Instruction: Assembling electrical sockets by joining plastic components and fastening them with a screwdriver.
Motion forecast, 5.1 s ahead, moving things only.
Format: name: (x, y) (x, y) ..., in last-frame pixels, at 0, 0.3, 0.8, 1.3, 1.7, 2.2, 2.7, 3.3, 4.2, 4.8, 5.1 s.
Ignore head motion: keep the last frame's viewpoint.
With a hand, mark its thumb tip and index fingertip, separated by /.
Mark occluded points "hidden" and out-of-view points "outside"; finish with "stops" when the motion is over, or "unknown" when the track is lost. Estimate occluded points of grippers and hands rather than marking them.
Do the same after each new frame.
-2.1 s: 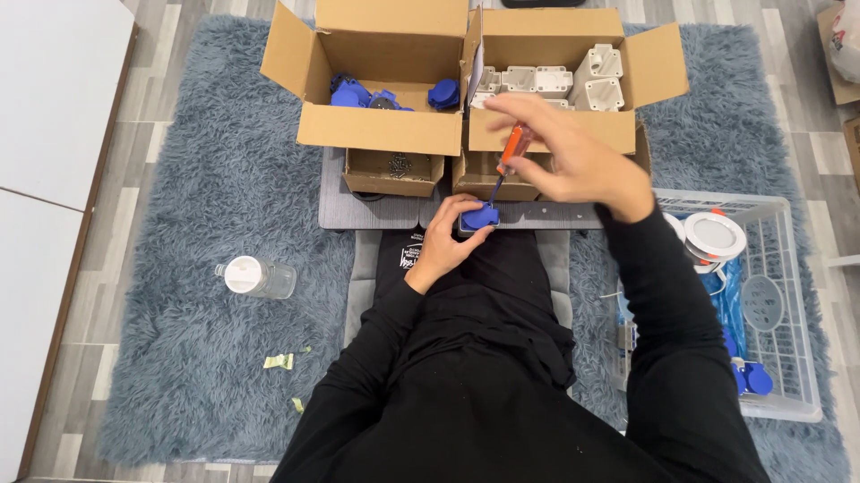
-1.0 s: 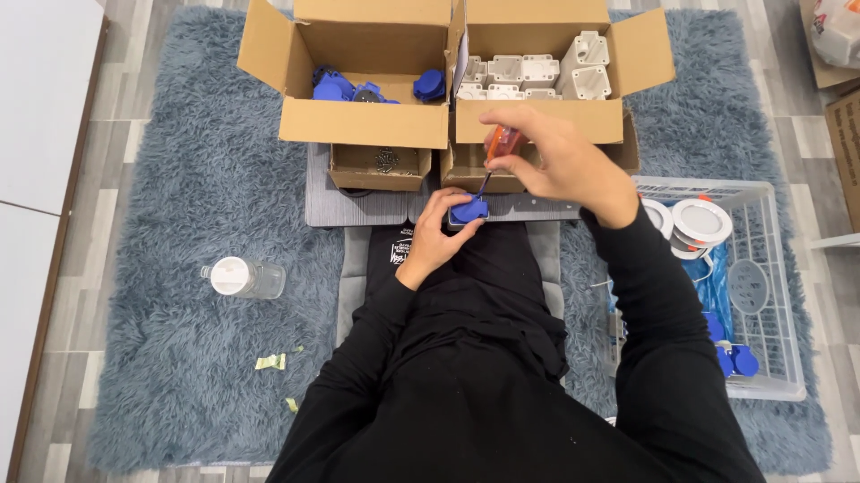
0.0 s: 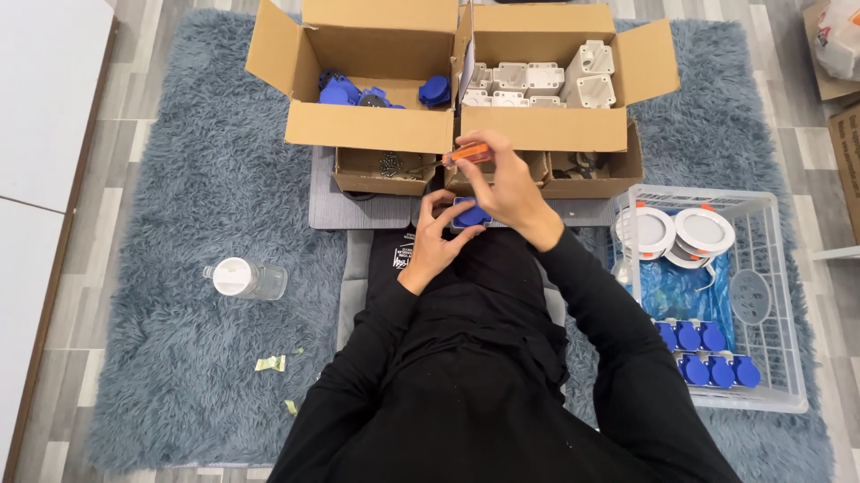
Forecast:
orange-handled screwdriver: (464, 154) (463, 157) (505, 164) (514, 168) (528, 174) (544, 185) (567, 183) (554, 188) (534, 181) (521, 189) (533, 189)
small metal screw: hidden hidden hidden (407, 168) (422, 177) (437, 190) (468, 218) hidden hidden hidden hidden
left hand: (482, 225)/(471, 200) (485, 230)/(468, 196) (411, 181)/(389, 157) (407, 172)/(409, 157) (418, 177)/(420, 177) (427, 189)/(436, 190) (469, 222)/(474, 212) (484, 240)/(478, 210) (487, 234)/(477, 210) stops
right hand: (457, 160)/(470, 134) (456, 162)/(471, 135) (529, 164)/(558, 144) (548, 166)/(577, 148) (561, 173)/(592, 154) (577, 184)/(609, 162) (592, 180)/(647, 129) (565, 187)/(601, 145) (521, 188)/(545, 137) (517, 200)/(517, 155) (507, 189)/(530, 148)

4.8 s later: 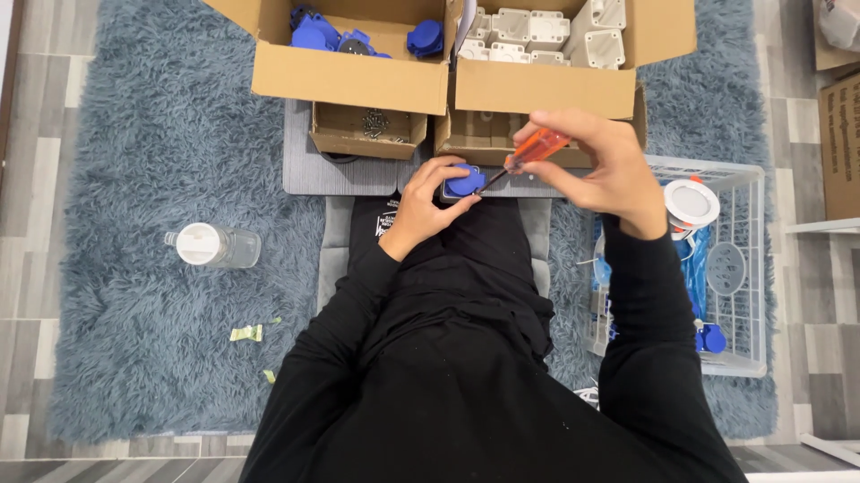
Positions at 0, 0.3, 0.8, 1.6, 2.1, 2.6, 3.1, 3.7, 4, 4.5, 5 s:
right hand: (518, 166)/(524, 116) (506, 152)/(537, 107) (525, 160)/(526, 107) (504, 159)/(511, 116) (532, 171)/(512, 114) (503, 156)/(504, 103) (495, 151)/(507, 108) (501, 158)/(503, 115) (511, 158)/(503, 105) (492, 148)/(504, 112) (501, 171)/(497, 123)

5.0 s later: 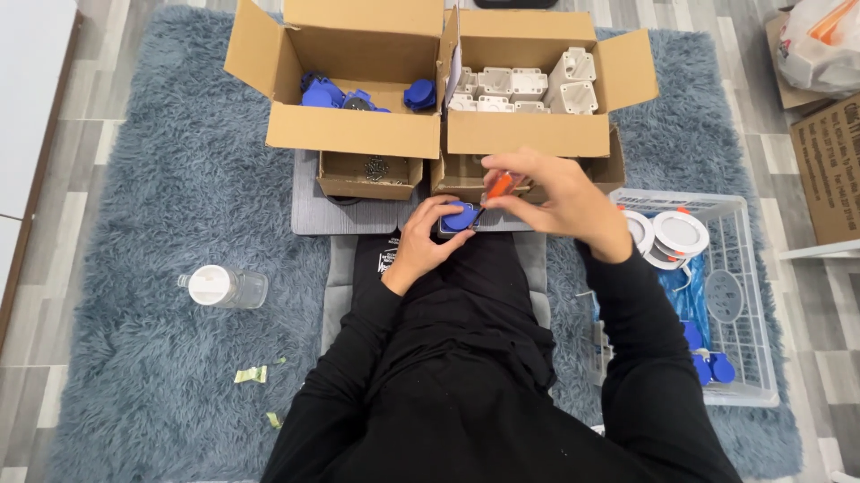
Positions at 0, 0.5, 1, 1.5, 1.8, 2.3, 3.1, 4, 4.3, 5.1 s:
orange-handled screwdriver: (497, 189) (500, 192) (503, 191) (455, 171) (451, 171) (485, 162) (499, 161) (507, 172) (511, 183) (462, 213)
small metal screw: hidden hidden hidden hidden hidden hidden (394, 162) (395, 174) (400, 186) hidden
left hand: (472, 234)/(462, 210) (473, 237)/(463, 210) (472, 235)/(462, 209) (469, 230)/(462, 210) (466, 230)/(459, 207) (396, 173)/(380, 152) (389, 162)/(388, 163) (385, 176)/(385, 169) (392, 186)/(391, 181) (462, 232)/(468, 194)
right hand: (489, 204)/(481, 162) (499, 199)/(487, 167) (495, 196)/(508, 149) (449, 176)/(466, 150) (445, 174)/(460, 148) (503, 161)/(532, 137) (525, 160)/(557, 138) (541, 170)/(570, 151) (538, 183)/(569, 164) (465, 231)/(491, 173)

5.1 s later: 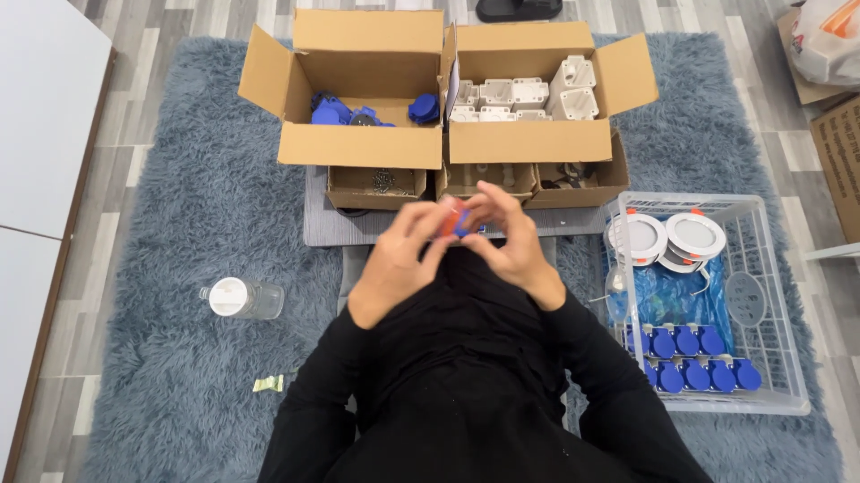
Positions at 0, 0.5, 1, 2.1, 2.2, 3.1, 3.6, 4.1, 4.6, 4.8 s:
orange-handled screwdriver: (454, 219) (395, 196) (412, 187) (441, 193) (442, 193) (448, 194) (447, 196) (451, 194) stops
left hand: (454, 237)/(456, 199) (412, 202)/(367, 163) (423, 193)/(387, 153) (445, 195)/(453, 168) (446, 198)/(456, 168) (461, 205)/(461, 168) (470, 210)/(461, 169) (461, 199)/(468, 168) (462, 200)/(477, 172) (469, 205)/(474, 172)
right hand: (459, 236)/(482, 178) (446, 244)/(463, 216) stops

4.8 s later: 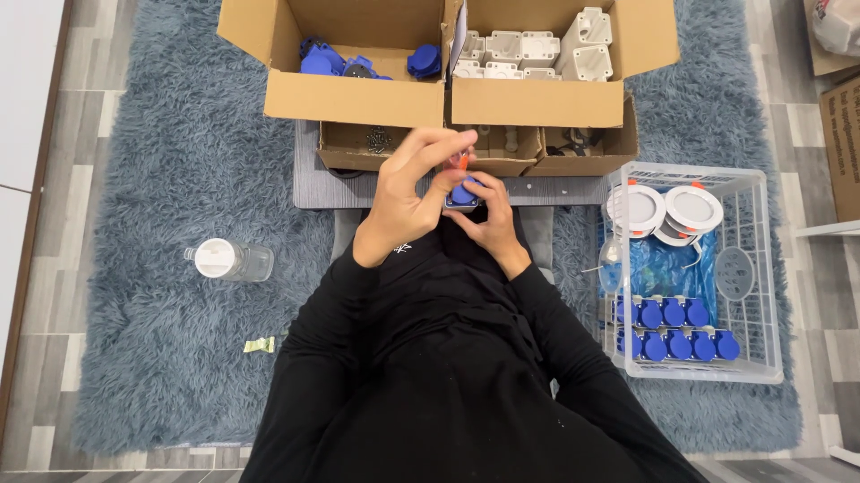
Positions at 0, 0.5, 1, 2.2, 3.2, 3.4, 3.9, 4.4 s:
left hand: (470, 172)/(479, 135) (463, 164)/(482, 134) (471, 167)/(482, 134) (480, 177)/(481, 138) (471, 174)/(486, 136) (468, 169)/(481, 134) (464, 167)/(485, 137) (485, 184)/(483, 141)

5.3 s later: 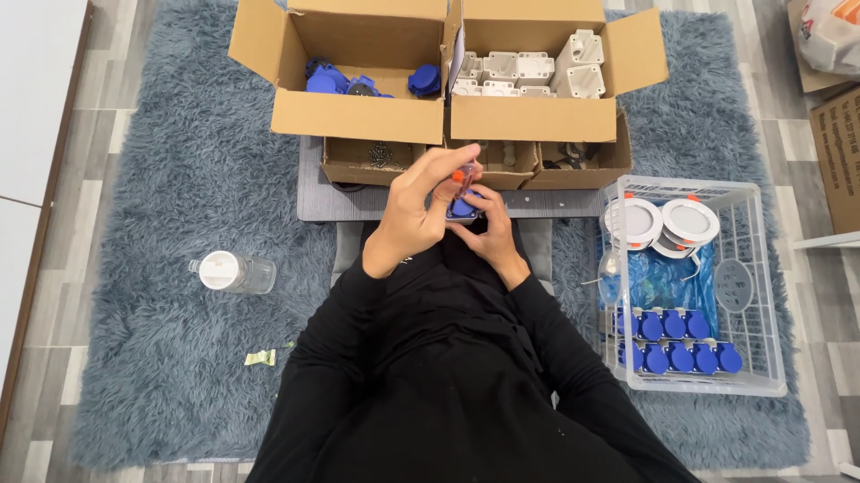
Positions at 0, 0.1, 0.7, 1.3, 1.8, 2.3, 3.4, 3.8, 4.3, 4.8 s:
orange-handled screwdriver: (464, 177) (465, 178) (463, 178) (466, 184) (467, 178) (468, 183) (466, 178) (467, 178) (467, 177) (431, 167)
left hand: (469, 184)/(481, 148) (466, 181)/(485, 151) (477, 189)/(483, 151) (485, 197)/(488, 154) (477, 189)/(484, 153) (471, 185)/(488, 155) (471, 184)/(486, 151) (470, 186)/(483, 146) (469, 186)/(483, 145) (450, 182)/(443, 139)

